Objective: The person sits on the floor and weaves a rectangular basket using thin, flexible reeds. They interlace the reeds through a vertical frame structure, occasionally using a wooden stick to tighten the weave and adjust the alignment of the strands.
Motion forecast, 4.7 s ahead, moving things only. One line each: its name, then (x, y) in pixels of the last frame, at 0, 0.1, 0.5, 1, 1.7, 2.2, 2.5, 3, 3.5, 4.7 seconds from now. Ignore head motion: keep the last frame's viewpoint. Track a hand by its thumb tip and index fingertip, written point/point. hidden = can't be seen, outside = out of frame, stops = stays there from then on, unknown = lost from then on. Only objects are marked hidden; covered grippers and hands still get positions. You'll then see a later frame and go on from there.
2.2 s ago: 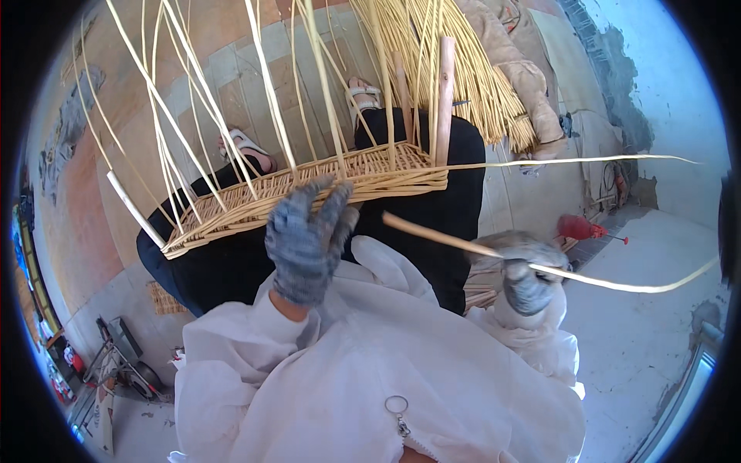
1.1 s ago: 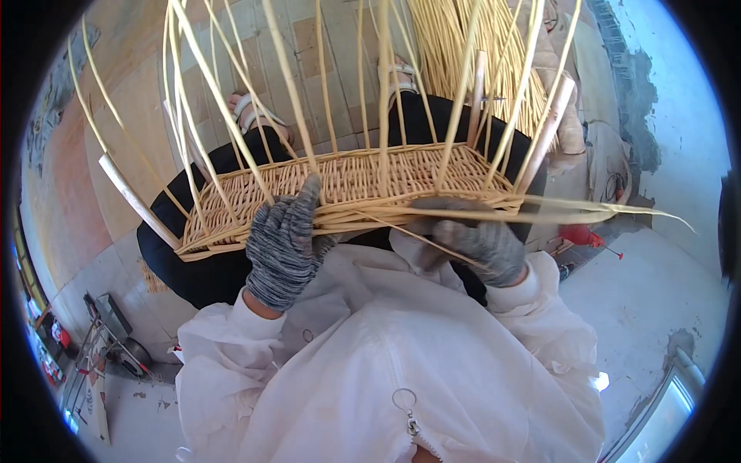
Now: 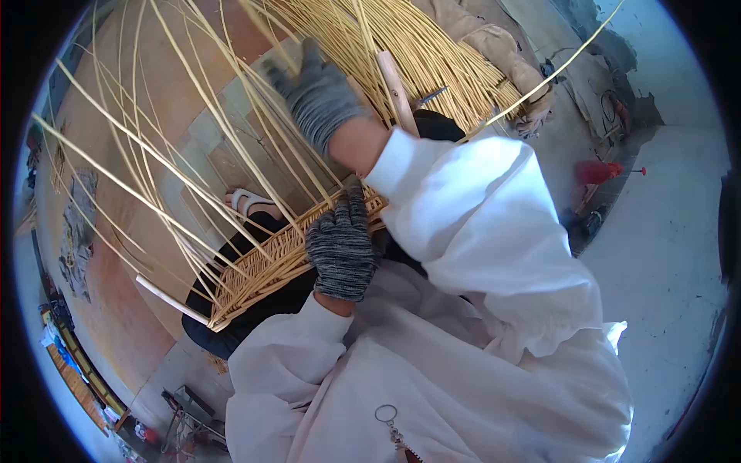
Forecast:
rectangular woven reed basket: (295, 243) (295, 248) (320, 244) (316, 218) (317, 238) (332, 236) (321, 244) (313, 244) (302, 250) (318, 235)
long thin reed: (278, 52) (330, 58) (543, 142) (550, 145) (574, 131) (574, 131) hidden hidden hidden hidden
left hand: (373, 233)/(351, 188) (371, 230)/(350, 190) (372, 228)/(355, 196) (339, 159)/(316, 132) (423, 207)/(400, 184) (413, 205)/(395, 176) (366, 256)/(336, 226) (360, 242)/(334, 210) (436, 237)/(426, 201) (320, 262)/(301, 235)
right hand: (280, 102)/(290, 56) (272, 119)/(272, 55) (521, 148)/(507, 141) (506, 179)/(486, 176) (375, 111)/(383, 108) (411, 174)/(420, 138) (408, 239)/(404, 190) (405, 225)/(400, 182) (432, 209)/(438, 175) (352, 250)/(342, 207)

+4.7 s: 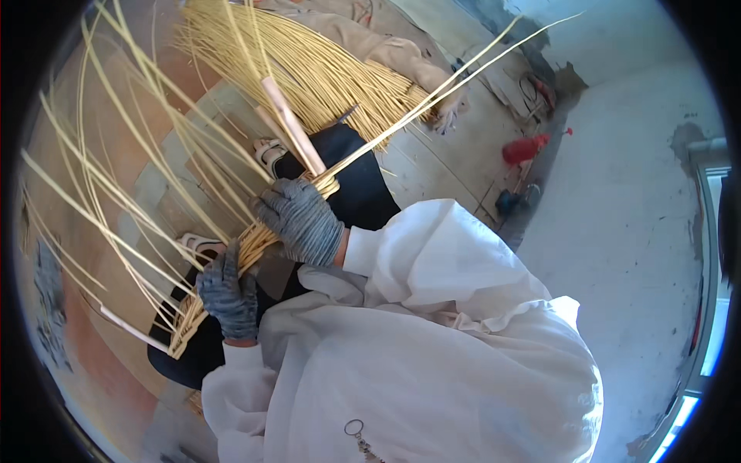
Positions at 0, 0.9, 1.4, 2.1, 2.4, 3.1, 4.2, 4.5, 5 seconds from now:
rectangular woven reed basket: (249, 245) (253, 258) (249, 255) (262, 234) (250, 245) stops
long thin reed: hidden hidden hidden hidden (588, 188) (462, 192) (475, 157) (469, 159) (456, 154)
left hand: (254, 268)/(233, 244) (244, 273)/(213, 261) (233, 251)/(205, 243) (265, 257)/(236, 239) (346, 275)/(322, 243) (353, 266)/(351, 251) (351, 274)/(352, 260) (351, 273)/(350, 259) (342, 264)/(342, 249)
right hand: (276, 249)/(260, 210) (403, 169)/(405, 167) (416, 152)/(418, 152) (470, 189)/(465, 182) (553, 169)/(531, 175) (387, 247)/(375, 246) (377, 240)/(369, 238) stops

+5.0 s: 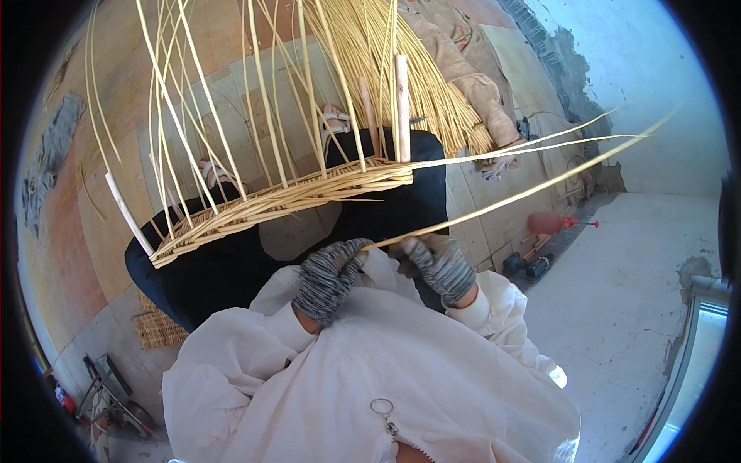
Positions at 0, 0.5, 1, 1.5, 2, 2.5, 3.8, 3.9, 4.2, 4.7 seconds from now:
long thin reed: (504, 203) (402, 269) (413, 255) (413, 255) (395, 276) (359, 247) (495, 230) (494, 229) (491, 233) (480, 227)
left hand: (363, 258)/(369, 244) (308, 289)/(298, 238) (386, 205)/(372, 164) (387, 204)/(368, 159) (339, 310)/(341, 287) (238, 295)/(238, 282) (364, 191)/(361, 175) (363, 189)/(361, 175) (368, 213)/(371, 199) (382, 240)/(398, 219)
right hand: (404, 248)/(397, 245) (406, 182)/(406, 170) (399, 134)/(405, 115) (395, 137)/(399, 126) (407, 262)/(399, 246) (394, 256)/(395, 240) (438, 225)/(420, 235) (438, 223)/(420, 233) (435, 223)/(419, 230) (433, 220)/(419, 226)

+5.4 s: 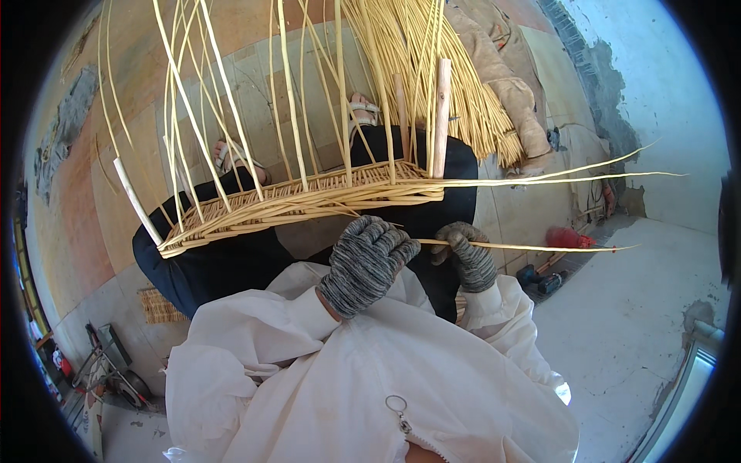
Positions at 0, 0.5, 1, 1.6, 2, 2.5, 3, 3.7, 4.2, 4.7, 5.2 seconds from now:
rectangular woven reed basket: (301, 199) (310, 197) (297, 235) (291, 237) (265, 230) (269, 229) (260, 230) (300, 230) (307, 233) (312, 233) (316, 232)
long thin reed: (504, 247) hidden hidden hidden hidden hidden hidden (399, 253) (380, 235) stops
left hand: (403, 259)/(412, 246) (426, 210)/(422, 170) (476, 261)/(444, 249) (239, 253)/(266, 259) (237, 223)/(263, 226) (244, 214)/(274, 226) (261, 263)/(273, 258) (278, 239)/(283, 234) (277, 270)/(277, 254) (281, 259)/(276, 252) (295, 266)/(293, 248)
right hand: (457, 233)/(443, 234) (503, 192)/(502, 180) (436, 223)/(438, 202) (343, 247)/(325, 205) (226, 330)/(197, 316) (226, 303)/(232, 283) (259, 238)/(268, 222) (392, 266)/(393, 261) (330, 225)/(336, 225) (301, 225)/(323, 160) (323, 274)/(282, 214)

